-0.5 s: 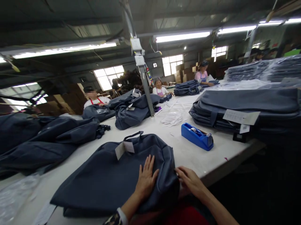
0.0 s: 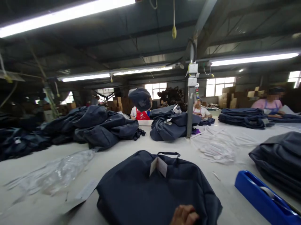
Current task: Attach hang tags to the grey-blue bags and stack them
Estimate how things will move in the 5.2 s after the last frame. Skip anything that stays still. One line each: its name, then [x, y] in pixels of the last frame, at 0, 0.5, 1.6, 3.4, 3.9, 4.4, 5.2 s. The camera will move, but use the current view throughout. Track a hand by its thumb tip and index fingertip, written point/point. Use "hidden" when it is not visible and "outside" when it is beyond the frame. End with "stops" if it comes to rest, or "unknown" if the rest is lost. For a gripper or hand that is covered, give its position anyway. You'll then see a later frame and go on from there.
grey-blue bag with clear pocket: [155, 191] [153, 197] [149, 205] [166, 199] [149, 199] [149, 198] [147, 196]
left hand: outside/[197, 217] outside/[200, 219] outside [143, 215]/[148, 193] [111, 187]/[114, 173] [92, 197]/[103, 194] [97, 214]/[100, 213]

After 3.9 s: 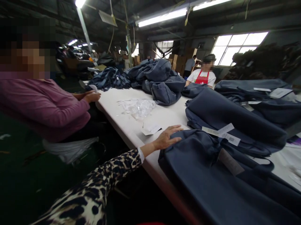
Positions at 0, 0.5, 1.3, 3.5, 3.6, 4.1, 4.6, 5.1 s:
grey-blue bag with clear pocket: [226, 184] [225, 183] [220, 178] [219, 187] [222, 189] outside [210, 205] [215, 204]
left hand: [182, 144]/[183, 134] [166, 141]/[169, 142] [167, 153]/[166, 152] [207, 201]/[226, 210] [212, 201]/[232, 212] outside [200, 164]/[192, 165] [216, 178]/[217, 163]

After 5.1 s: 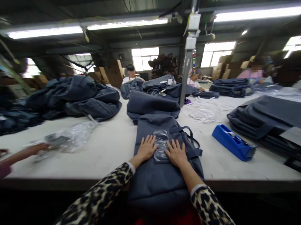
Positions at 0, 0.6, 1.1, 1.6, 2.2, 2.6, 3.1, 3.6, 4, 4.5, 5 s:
grey-blue bag with clear pocket: [162, 159] [165, 160] [165, 159] [170, 154] [167, 159] [170, 154] [166, 155] [164, 153] [168, 161] [165, 160] [166, 163]
left hand: [156, 145]/[154, 136] [162, 135]/[162, 134] [182, 138]/[191, 138] [185, 123]/[190, 123] [186, 141]/[189, 142] [189, 137]/[189, 138] [180, 142]/[184, 142] [176, 135]/[179, 133] [180, 132]/[178, 131] [170, 154]/[174, 155] [165, 155]/[168, 158]
right hand: [165, 150]/[167, 142] [195, 161]/[200, 161] [199, 157]/[197, 158] [190, 148]/[187, 148] [169, 168]/[170, 170] [196, 155]/[201, 150] [196, 156]/[193, 157] [192, 156]/[189, 159] [202, 141]/[205, 143] [208, 175]/[202, 173] [207, 165]/[204, 158]

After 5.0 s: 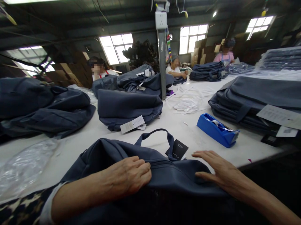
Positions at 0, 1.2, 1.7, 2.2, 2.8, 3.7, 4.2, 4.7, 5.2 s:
grey-blue bag with clear pocket: [146, 187] [137, 182] [141, 184] [136, 158] [134, 157] [151, 166] [131, 161] stops
black and white hang tag set: [97, 173] [97, 173] [97, 173] [97, 173] [97, 173] [97, 173] [97, 173] [90, 189] [83, 158]
left hand: [144, 176]/[148, 177] [150, 153]/[153, 150] [138, 162]/[134, 157] unknown
right hand: [196, 175]/[192, 163] [185, 171]/[185, 168] [193, 170]/[195, 177] [190, 165]/[189, 163] [192, 167]/[190, 157] [156, 133]/[157, 127] unknown

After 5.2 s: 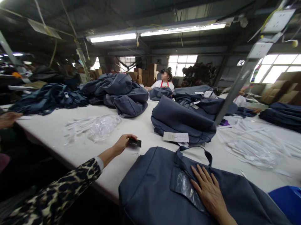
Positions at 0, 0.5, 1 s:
black and white hang tag set: [135, 144] [199, 132] [197, 140]
left hand: [137, 141]/[138, 141] [197, 131]/[198, 123] [174, 165]/[176, 153]

